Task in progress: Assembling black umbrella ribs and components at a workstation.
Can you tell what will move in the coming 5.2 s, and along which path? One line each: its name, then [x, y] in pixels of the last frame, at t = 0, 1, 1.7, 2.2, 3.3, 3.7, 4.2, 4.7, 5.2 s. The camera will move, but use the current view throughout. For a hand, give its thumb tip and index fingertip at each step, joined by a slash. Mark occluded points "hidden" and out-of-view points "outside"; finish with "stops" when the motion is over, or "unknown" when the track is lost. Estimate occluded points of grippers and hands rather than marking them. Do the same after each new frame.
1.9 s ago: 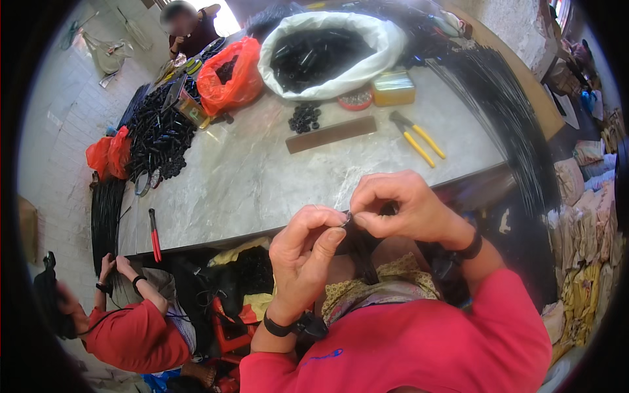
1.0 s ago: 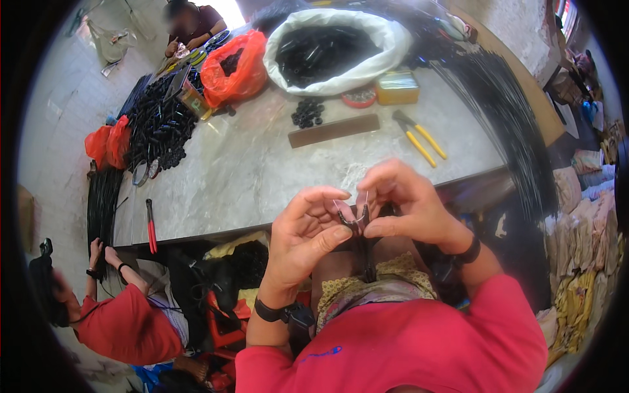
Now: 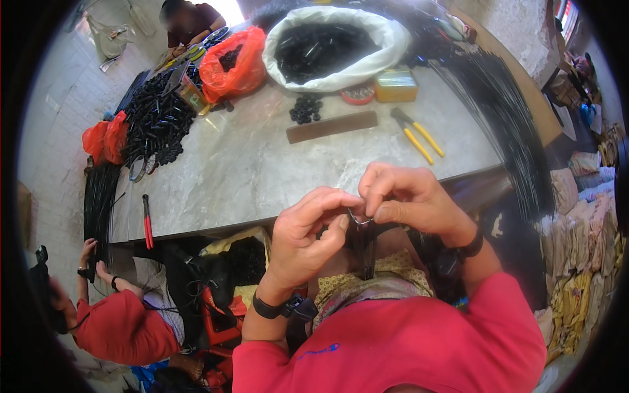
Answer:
bundle of black umbrella ribs on wire: [365, 251] [369, 253] [371, 253] [358, 249] [335, 206] [335, 212] [348, 221] [364, 233] [362, 238]
small black plastic notch ring: hidden hidden hidden hidden hidden hidden [349, 137] [358, 159] [360, 171]
left hand: [344, 222]/[356, 202] [363, 234]/[343, 208] [354, 227]/[350, 208] [346, 222]/[344, 211] [326, 188]/[326, 180] [326, 193]/[327, 178] [342, 193]/[331, 163] [360, 199]/[343, 163] [362, 200]/[341, 159]
right hand: [374, 217]/[373, 216] [370, 223]/[363, 202] [368, 221]/[370, 213] [360, 213]/[356, 209] [327, 119]/[327, 119] [323, 119]/[322, 113] [348, 140]/[344, 136] [363, 143]/[353, 153] [368, 165]/[351, 161]

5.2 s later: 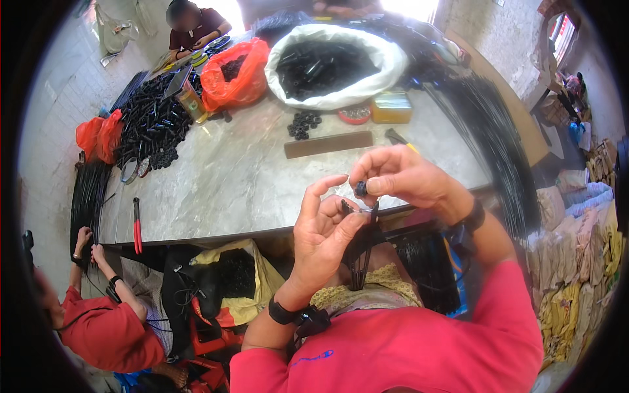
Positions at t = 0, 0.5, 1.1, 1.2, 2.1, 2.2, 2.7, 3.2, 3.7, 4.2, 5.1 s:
bundle of black umbrella ribs on wire: [361, 252] [359, 251] [356, 251] [356, 252] [356, 257] [353, 255] [348, 256] [347, 255] [348, 258] [358, 256] [363, 253]
small black plastic notch ring: [361, 189] [359, 192] [359, 201] [359, 201] [343, 215] [339, 216] [322, 213] [321, 223] [319, 223] [355, 211] [375, 212]
left hand: [362, 216]/[342, 177] [359, 216]/[341, 176] [358, 215]/[341, 177] [359, 216]/[342, 177] [343, 230]/[342, 207] [339, 230]/[338, 209] [323, 225]/[318, 206] [320, 232]/[321, 212] [320, 233]/[320, 211] [353, 231]/[338, 178] [372, 226]/[355, 185]
right hand: [369, 183]/[352, 179] [368, 190]/[352, 185] [363, 193]/[353, 195] [362, 194]/[353, 196] [347, 214]/[338, 193] [348, 210]/[337, 193] [340, 227]/[339, 222] [335, 230]/[335, 218] [335, 222]/[331, 216] [361, 223]/[358, 201] [382, 220]/[376, 203]

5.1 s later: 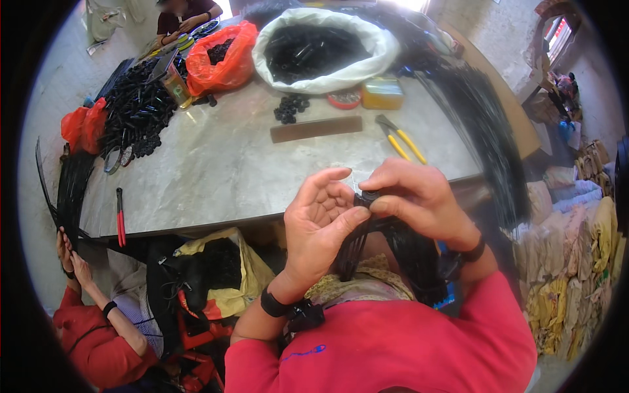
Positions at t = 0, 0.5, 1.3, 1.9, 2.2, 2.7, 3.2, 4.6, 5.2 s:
bundle of black umbrella ribs on wire: [356, 241] [358, 235] [363, 232] [359, 230] [346, 234] [337, 232] [336, 235] [339, 238] [337, 246]
small black plastic notch ring: [368, 197] [375, 191] [383, 189] [371, 185] [352, 179] [327, 193] [328, 193] [313, 204] [320, 208]
yellow-handled pliers: [399, 139] [399, 139] [399, 139] [399, 139] [399, 139] [399, 139] [399, 139] [395, 138] [430, 141]
left hand: [364, 212]/[347, 169] [366, 204]/[354, 169] [367, 199]/[363, 188] [360, 194]/[364, 178] [346, 192]/[342, 174] [332, 204]/[320, 178] [336, 204]/[329, 184] [322, 213]/[312, 196] [329, 221]/[321, 199]
right hand: [376, 205]/[369, 188] [381, 201]/[374, 181] [389, 201]/[384, 178] [377, 198]/[376, 174] [351, 210]/[354, 197] [326, 262]/[326, 235] [317, 257]/[338, 252] [383, 156]/[399, 141] [437, 134]/[409, 145]

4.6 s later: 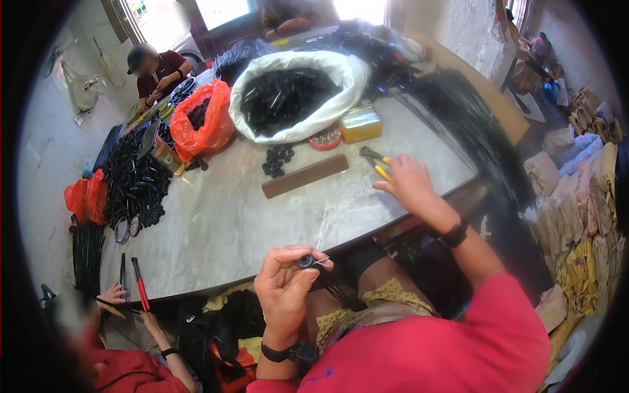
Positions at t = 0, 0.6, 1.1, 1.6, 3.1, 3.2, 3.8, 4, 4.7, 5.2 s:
bundle of black umbrella ribs on wire: [337, 287] [337, 294] [334, 302] [337, 301] [325, 297] [326, 297] [336, 299] [337, 297] [340, 294] [341, 293]
small black plastic notch ring: [307, 261] [315, 263] [312, 269] [316, 270] [301, 260] [301, 261] [317, 259] [317, 255] [322, 251] [328, 252]
yellow-handled pliers: [380, 167] [410, 168] [372, 263] [371, 264] [349, 252] [349, 253] [369, 255] [365, 242] [370, 243] [382, 259]
left hand: [317, 269]/[305, 254] [324, 273]/[314, 254] [321, 278]/[310, 260] [327, 280]/[315, 261] [311, 267]/[296, 253] [312, 268]/[297, 253] [327, 269]/[313, 252] [328, 266]/[313, 250] [331, 262]/[317, 245] [334, 263]/[323, 243]
right hand: [373, 188]/[386, 169] [416, 159]/[393, 175] [397, 278]/[374, 256] [395, 280]/[367, 259] [378, 248]/[358, 225] [380, 248]/[359, 223] [393, 278]/[383, 249] [396, 242]/[375, 215] [400, 244]/[380, 213] [405, 279]/[396, 254]

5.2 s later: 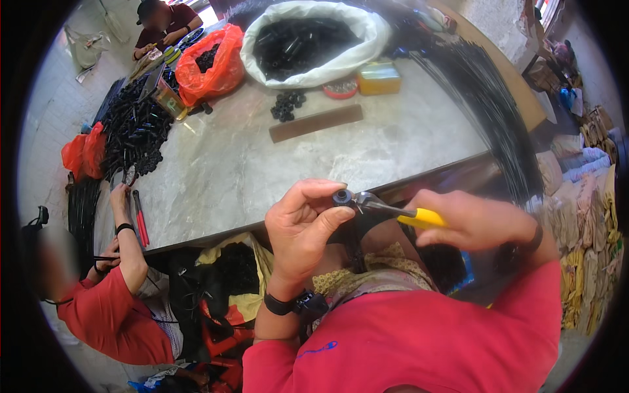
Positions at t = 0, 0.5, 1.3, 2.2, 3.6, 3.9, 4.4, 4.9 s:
yellow-handled pliers: [401, 212] [390, 203] [398, 212] [396, 224] [387, 204] stops
right hand: [420, 239]/[413, 210] [411, 228]/[404, 180] [421, 237]/[404, 223] [408, 234]/[399, 243] [409, 217]/[384, 180] [410, 213]/[384, 181] [411, 211]/[388, 180] [403, 210]/[402, 187]

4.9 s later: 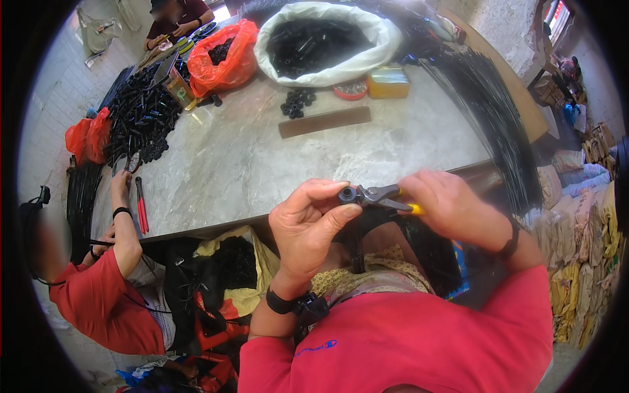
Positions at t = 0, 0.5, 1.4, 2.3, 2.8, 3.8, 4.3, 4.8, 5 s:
bundle of black umbrella ribs on wire: [355, 244] [351, 239] [322, 215] [345, 234] [355, 245] [358, 243] [349, 245] [346, 244] [340, 243]
small black plastic notch ring: [347, 195] [318, 199] [309, 187] [328, 199] [333, 211] [332, 203] [324, 202] [322, 200] [317, 199]
yellow-handled pliers: [393, 199] [394, 143] [403, 138] stops
tiny metal pin: hidden hidden hidden hidden hidden hidden hidden [354, 190] [337, 200]
left hand: [351, 208]/[343, 186] [325, 213]/[318, 189] [316, 201]/[307, 175] [335, 211]/[329, 189] [341, 222]/[332, 198] [343, 215]/[332, 191] [333, 216]/[324, 191] [331, 214]/[322, 190] [327, 214]/[317, 190]
right hand: [407, 209]/[408, 186] [396, 156]/[407, 146] [356, 97]/[358, 96] [356, 57]/[367, 72] [351, 67]/[365, 77] [386, 141]/[378, 156] [369, 180]/[360, 173] [362, 189]/[357, 187] [349, 199]/[348, 197]

